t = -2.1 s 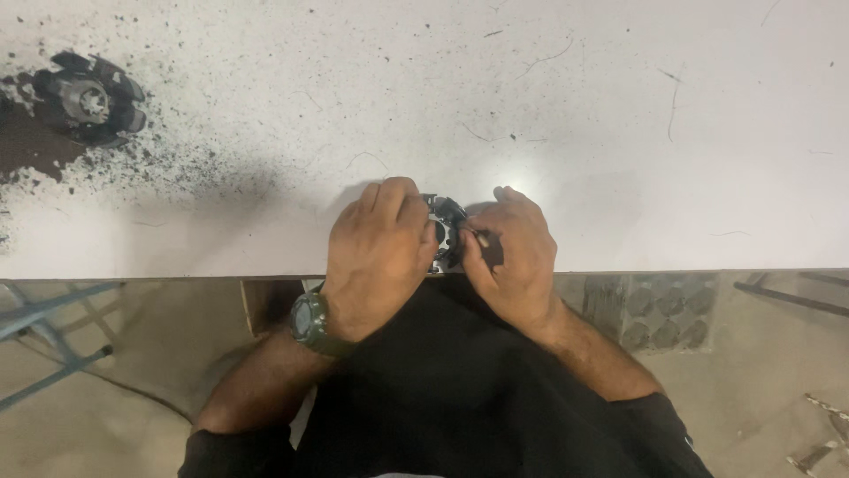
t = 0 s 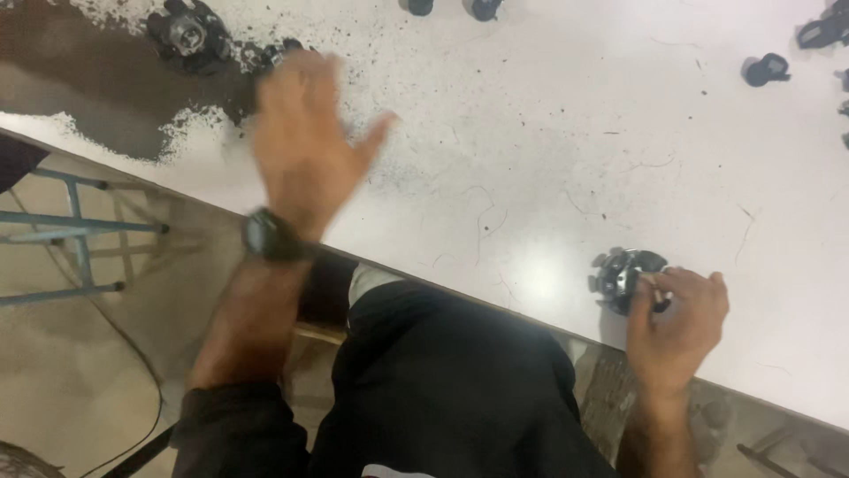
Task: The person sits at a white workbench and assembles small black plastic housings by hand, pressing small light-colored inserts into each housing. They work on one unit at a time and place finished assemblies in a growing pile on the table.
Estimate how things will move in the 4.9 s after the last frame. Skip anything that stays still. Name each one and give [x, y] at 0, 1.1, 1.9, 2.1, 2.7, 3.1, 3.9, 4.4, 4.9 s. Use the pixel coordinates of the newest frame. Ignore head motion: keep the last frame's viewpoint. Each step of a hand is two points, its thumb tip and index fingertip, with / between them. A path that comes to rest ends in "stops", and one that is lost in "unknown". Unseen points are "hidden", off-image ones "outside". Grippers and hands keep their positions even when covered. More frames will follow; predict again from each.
black stator core with metal hub: [627, 280] [703, 273] stops
black stator core with metal hub: [281, 61] [491, 261] [496, 268] [495, 266] [498, 266] [505, 258] [493, 262] [485, 263] [485, 267]
small blade tool with cream grip: [655, 288] [529, 275] [527, 295] [526, 295] [528, 291] [531, 288] [527, 280] [519, 279] [520, 280]
left hand: [409, 105]/[344, 33] [488, 273]/[483, 259] [494, 273]/[493, 256] [495, 271]/[496, 259] [493, 269]/[490, 260] [499, 260]/[498, 251] [485, 257]/[488, 237] [476, 252]/[480, 242] [481, 252]/[487, 243]
right hand: [643, 280]/[659, 277] [518, 272]/[530, 262] [517, 288]/[531, 278] [518, 285]/[527, 276] [519, 285]/[531, 274] [521, 279]/[529, 271] [516, 275]/[529, 266] [507, 278]/[520, 261] [508, 280]/[519, 267]

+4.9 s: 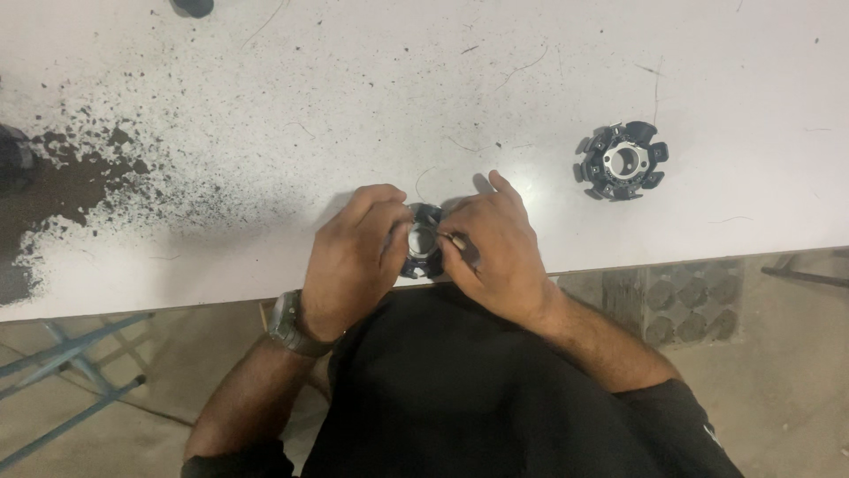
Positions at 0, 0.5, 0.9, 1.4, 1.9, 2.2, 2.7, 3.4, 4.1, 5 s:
black stator core with metal hub: [419, 240] [427, 243] [431, 244] [431, 244] [431, 244] [431, 244] [433, 244] [438, 240] [591, 167] [601, 150]
black stator core with metal hub: [11, 157] [11, 157] [11, 157] [11, 157] [11, 157] [11, 157] [11, 157] [11, 157] hidden [417, 231]
small blade tool with cream grip: [455, 240] [455, 255] [470, 259] [466, 261] [460, 259] [459, 257] [462, 262] [469, 254] [624, 163] [458, 231]
left hand: [406, 230]/[406, 219] [404, 245]/[400, 235] [416, 246]/[412, 231] [418, 241]/[414, 228] [418, 243]/[412, 230] [414, 244]/[407, 235] [419, 252]/[412, 241] [427, 249]/[418, 238] unknown
right hand: [445, 244]/[447, 229] [445, 255]/[447, 244] [456, 254]/[462, 249] [450, 255]/[458, 249] [446, 255]/[453, 246] [446, 253]/[451, 245] [449, 254]/[455, 247] [455, 246]/[460, 241] [616, 167]/[634, 159] [460, 234]/[466, 220]

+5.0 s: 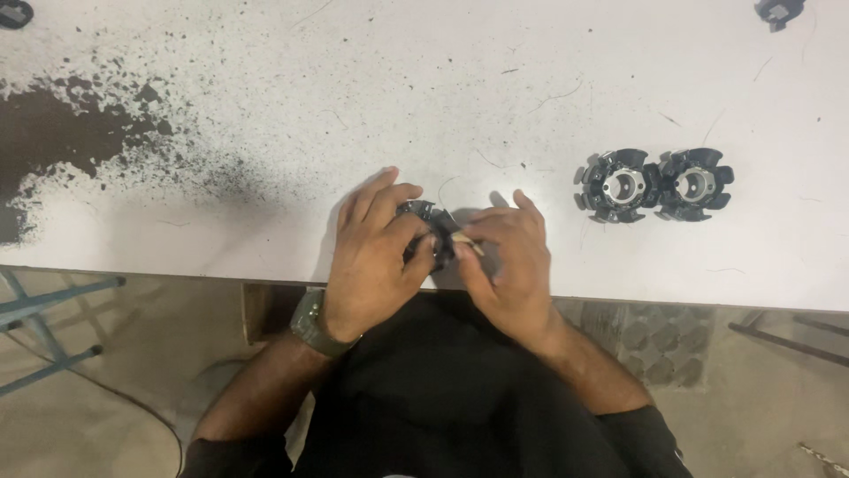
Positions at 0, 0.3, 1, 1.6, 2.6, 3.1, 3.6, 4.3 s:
small blade tool with cream grip: [467, 242] [462, 242] [468, 254] [459, 254] [460, 252] [483, 250] [469, 244] [466, 249]
left hand: [429, 244]/[416, 241] [381, 265]/[374, 256] [430, 242]/[423, 223] [435, 245]/[429, 232] [416, 232]/[401, 225] [434, 234]/[420, 215] [426, 241]/[416, 214] [421, 235]/[421, 219]
right hand: [467, 245]/[476, 233] [452, 243]/[455, 229] [458, 253]/[464, 240] [450, 250]/[453, 237] [456, 249]/[457, 239] [473, 251]/[484, 244] [459, 240]/[468, 229] [455, 249]/[464, 239]

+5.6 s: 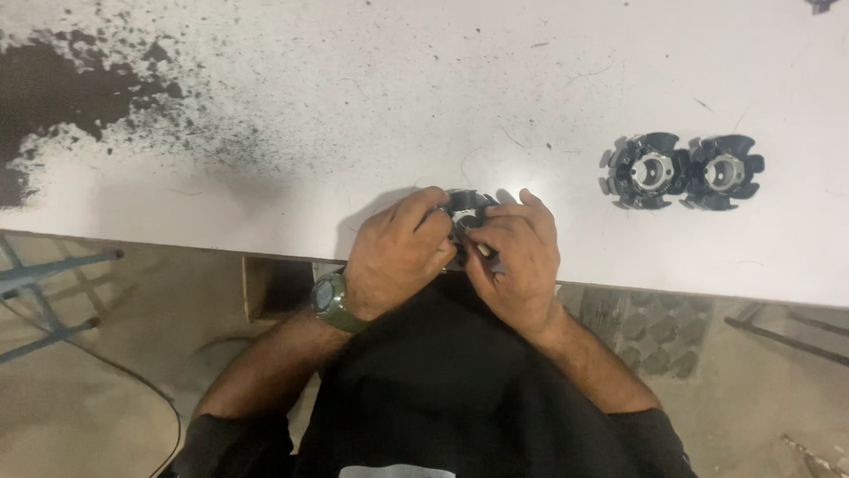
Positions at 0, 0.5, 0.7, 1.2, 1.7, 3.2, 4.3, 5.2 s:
black stator core with metal hub: [467, 226] [594, 198] [628, 178] [670, 155] stops
black stator core with metal hub: hidden outside outside [111, 101] [357, 173] [486, 228] stops
small blade tool with cream grip: [480, 247] [628, 202] [663, 176] [701, 155] [710, 182] [509, 254] [517, 260] [517, 247]
left hand: [447, 241]/[441, 225] [106, 61]/outside unknown
right hand: [470, 238]/[477, 232] [615, 201]/[635, 199] [656, 183]/[673, 186] [697, 161]/[715, 163] [697, 181]/[723, 186] [498, 250]/[511, 239] [501, 252]/[517, 241] [505, 238]/[518, 229]

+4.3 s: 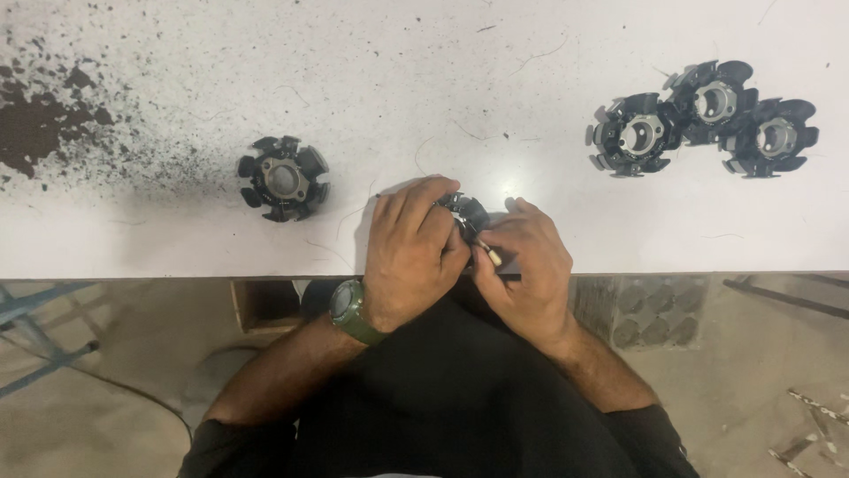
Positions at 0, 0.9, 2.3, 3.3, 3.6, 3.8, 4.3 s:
black stator core with metal hub: [455, 228] [451, 231] [454, 233] [532, 149] stops
black stator core with metal hub: [283, 178] [283, 178] [283, 178] [303, 181] [393, 220] [396, 227] [413, 225]
small blade tool with cream grip: [491, 254] [490, 240] [475, 257] [544, 222] [456, 227] [445, 228] [458, 234]
left hand: [451, 230]/[446, 227] [446, 224]/[441, 204] [435, 246]/[428, 236] [359, 201]/[296, 130] [422, 232]/[384, 214] [396, 232]/[376, 229] [420, 238]/[413, 212]
right hand: [476, 246]/[488, 235] [478, 232]/[489, 222] [460, 248]/[469, 243] [537, 215]/[552, 208] [447, 231]/[457, 216] [433, 222]/[436, 211] [446, 230]/[450, 218]

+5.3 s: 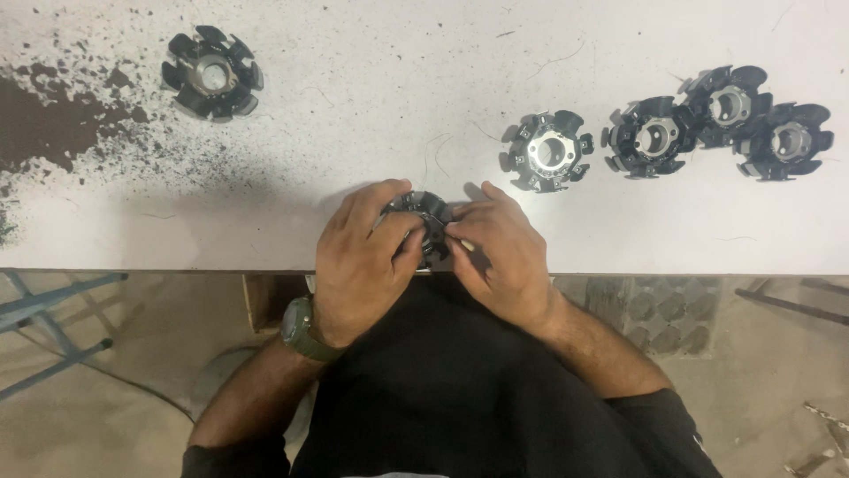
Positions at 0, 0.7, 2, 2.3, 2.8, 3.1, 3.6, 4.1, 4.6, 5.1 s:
black stator core with metal hub: [418, 228] [420, 226] [418, 230] [422, 236] [430, 236] [437, 238] [440, 238] [444, 236] [549, 126] [564, 112]
black stator core with metal hub: [211, 74] [211, 74] [211, 74] [211, 74] [211, 74] [211, 74] [211, 74] [211, 74] [211, 74] [392, 194]
small blade tool with cream grip: [463, 243] [459, 239] [460, 227] [455, 249] [458, 247] [466, 257] [468, 259] [473, 252] [577, 131] [525, 223]
left hand: [418, 234]/[413, 219] [423, 226]/[416, 216] [409, 235]/[409, 218] [407, 219]/[404, 208] [414, 227]/[408, 211] [416, 236]/[410, 223] [418, 240]/[415, 226] [422, 247]/[418, 235] [315, 128]/[182, 1] [408, 224]/[385, 122]
right hand: [448, 240]/[450, 226] [444, 238]/[449, 223] [446, 223]/[448, 212] [441, 245]/[447, 235] [444, 243]/[450, 235] [450, 248]/[457, 240] [454, 249]/[464, 246] [460, 240]/[463, 235] [570, 134]/[579, 122] [520, 227]/[534, 215]

